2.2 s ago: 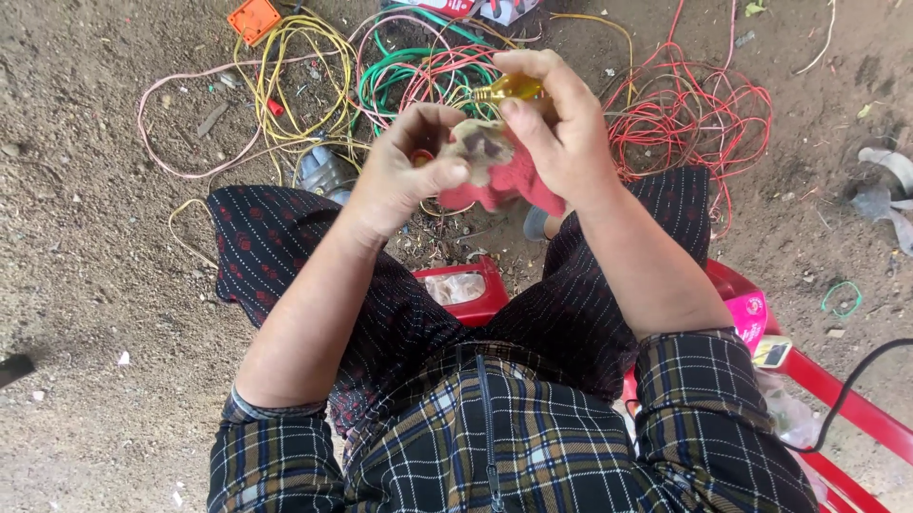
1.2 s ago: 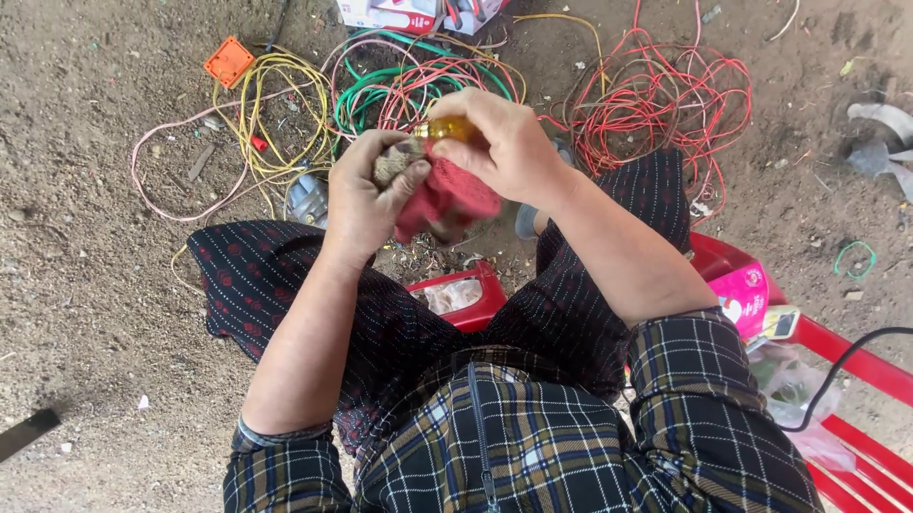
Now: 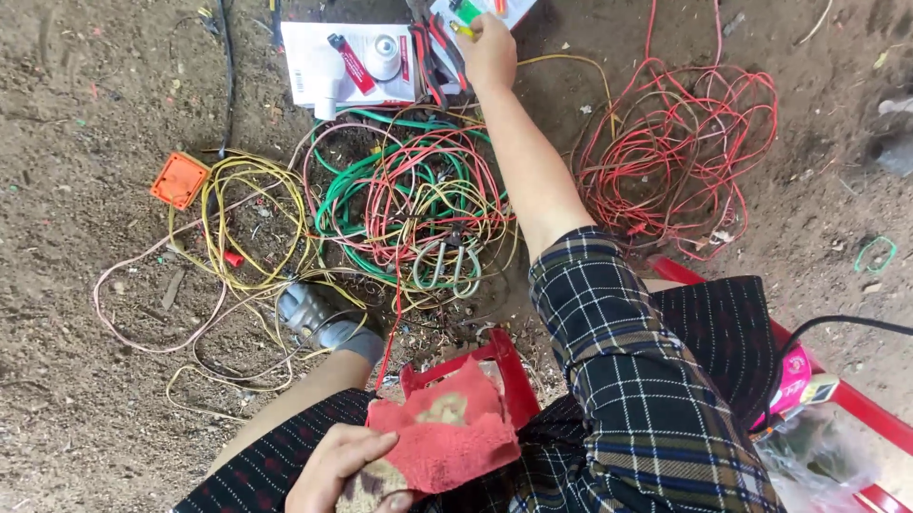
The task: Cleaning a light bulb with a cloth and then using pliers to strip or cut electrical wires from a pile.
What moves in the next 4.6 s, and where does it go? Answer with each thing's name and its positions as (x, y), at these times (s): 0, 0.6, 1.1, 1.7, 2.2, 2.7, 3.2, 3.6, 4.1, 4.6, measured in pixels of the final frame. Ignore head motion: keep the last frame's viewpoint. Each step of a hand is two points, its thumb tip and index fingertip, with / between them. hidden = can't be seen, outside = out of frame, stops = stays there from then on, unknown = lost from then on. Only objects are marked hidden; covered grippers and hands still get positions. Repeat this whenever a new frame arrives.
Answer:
red and beige cloth: (435, 439) outside outside outside outside outside outside outside outside outside
red wire with bulb socket: (388, 349) (387, 325) (712, 215) (712, 215) (712, 215) (712, 215) (520, 340) (510, 345) (510, 378) (507, 388)
left hand: (410, 487)/(394, 437) outside outside outside outside outside outside outside outside outside
right hand: (462, 30)/(470, 31) (505, 117)/(510, 104) outside outside outside outside outside outside outside outside

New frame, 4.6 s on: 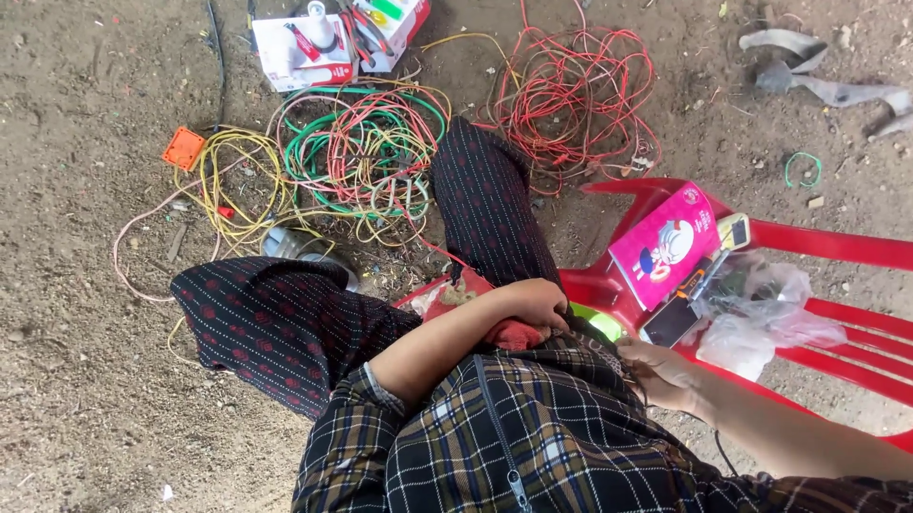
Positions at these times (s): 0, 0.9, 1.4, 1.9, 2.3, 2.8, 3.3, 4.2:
red and beige cloth: (506, 332) (502, 334) (490, 330) (455, 314) (368, 291) (430, 124) (393, 79) (407, 82)
red wire with bulb socket: (445, 254) (450, 260) (600, 122) (424, 258) (582, 124) (284, 93) (310, 109) (252, 116)
black power bank with cable: hidden (645, 367) (690, 265) (662, 256) (665, 270) hidden hidden hidden
left hand: (570, 334)/(559, 322) (566, 301)/(557, 305) (524, 299)/(509, 290) (445, 309)/(443, 292) (359, 288)/(352, 274) (335, 116)/(286, 58) (310, 90)/(287, 60) (236, 131)/(212, 106)
right hand: (618, 353)/(621, 348) (655, 368)/(640, 368) (695, 288)/(703, 288) (669, 273)/(672, 272) (663, 220)/(687, 224) (432, 84)/(437, 98) (404, 72)/(398, 66) (399, 68)/(403, 58)

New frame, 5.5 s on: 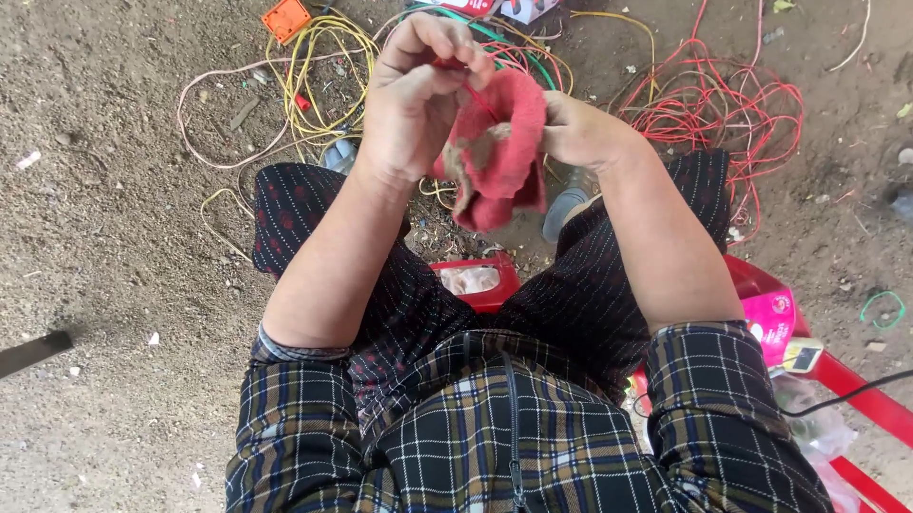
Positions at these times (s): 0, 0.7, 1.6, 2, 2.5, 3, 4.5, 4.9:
red and beige cloth: (496, 145) (526, 129) (582, 95) (652, 113) (679, 81) (716, 38) (647, 63) (653, 69)
red wire with bulb socket: (459, 74) (401, 65) (417, 77) (382, 48) (429, 13) (354, 96) (236, 81) (283, 69)
left hand: (463, 87)/(444, 60) (392, 32)/(368, 9) (413, 63)/(409, 78) (234, 13)/(236, 32) (441, 43)/(447, 56) (372, 23)/(393, 67) (170, 43)/(169, 70) outside
right hand: (503, 131)/(487, 118) (504, 133)/(493, 130) (615, 105)/(594, 97) (680, 116)/(681, 121) unknown

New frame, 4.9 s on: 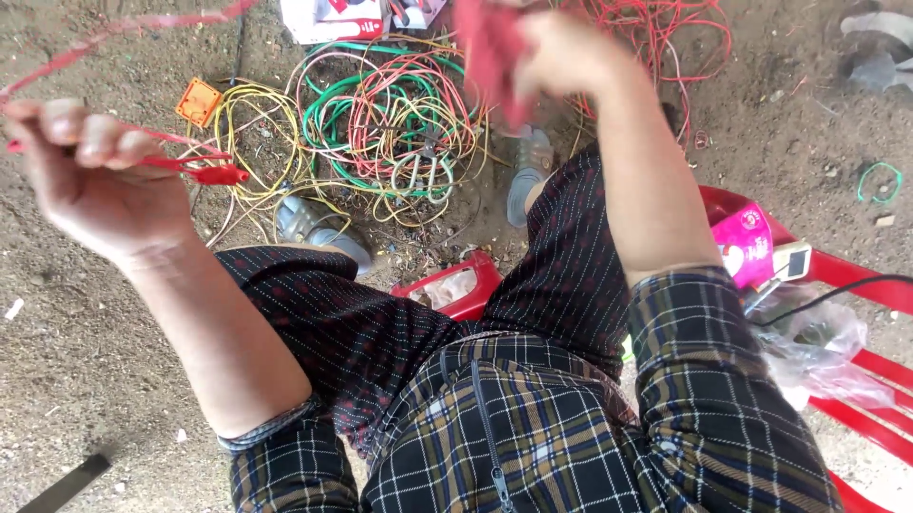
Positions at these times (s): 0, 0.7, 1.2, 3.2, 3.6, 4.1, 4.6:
red and beige cloth: (492, 57) (417, 153) (430, 111) (436, 219) (437, 226) (449, 232) (439, 146)
red wire with bulb socket: (178, 164) (294, 97) (334, 115) (305, 124) (327, 113) (280, 110) (341, 133)
left hand: (24, 135)/(26, 114) (333, 112)/(339, 103) (343, 137)/(345, 161) (343, 136)/(350, 122) (337, 125)/(356, 131) (343, 127)/(355, 132) (357, 149)/(346, 161)
right hand: (533, 113)/(520, 91) (435, 150)/(451, 153) (446, 123)/(472, 109) (428, 216)/(437, 213) (417, 212)/(419, 203) (418, 219)/(424, 219) (467, 113)/(459, 125)

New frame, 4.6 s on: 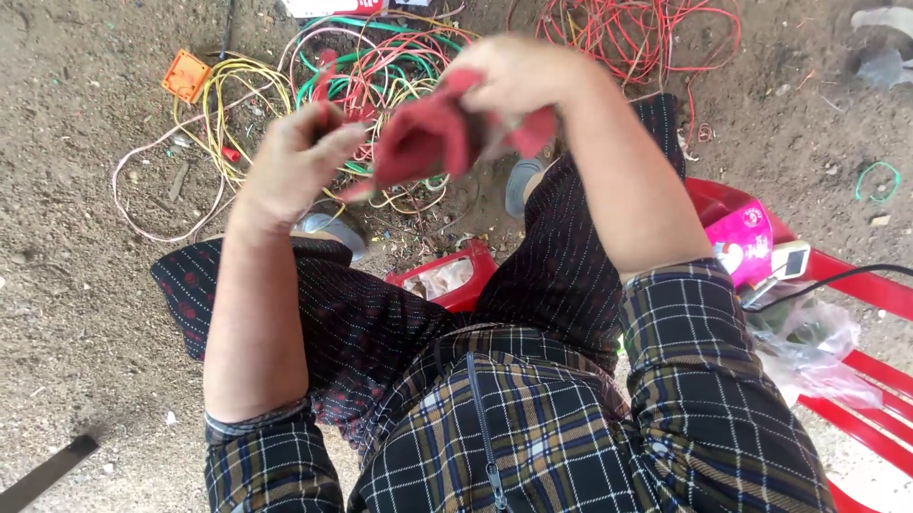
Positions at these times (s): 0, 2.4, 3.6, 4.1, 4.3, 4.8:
red and beige cloth: (445, 131) (496, 105) hidden hidden hidden (520, 54)
red wire with bulb socket: (342, 114) (170, 133) (153, 155) (176, 119) (155, 139) (118, 115)
left hand: (359, 132)/(348, 145) (153, 116)/(170, 85) (38, 98)/(69, 102) (113, 57)/(144, 73) (17, 85)/(52, 115) (36, 71)/(77, 95)
right hand: (476, 97)/(467, 110) (509, 138)/(476, 100) unknown

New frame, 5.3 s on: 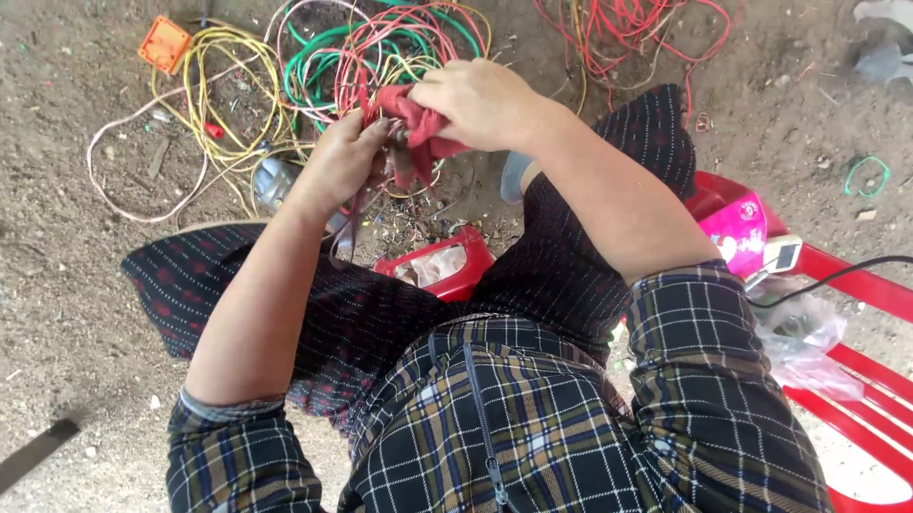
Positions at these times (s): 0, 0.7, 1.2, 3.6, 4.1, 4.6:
red and beige cloth: (417, 125) (535, 9) (447, 98) (504, 92) (570, 32) outside
red wire with bulb socket: (364, 121) (166, 81) (268, 87) (457, 74) (541, 29) outside
left hand: (386, 122)/(388, 144) (145, 55)/(175, 68) (308, 84)/(314, 89) (457, 85)/(464, 60) (359, 149)/(359, 153) (381, 148)/(384, 121)
right hand: (425, 138)/(425, 112) outside (432, 70)/(418, 29) (488, 68)/(484, 36) unknown

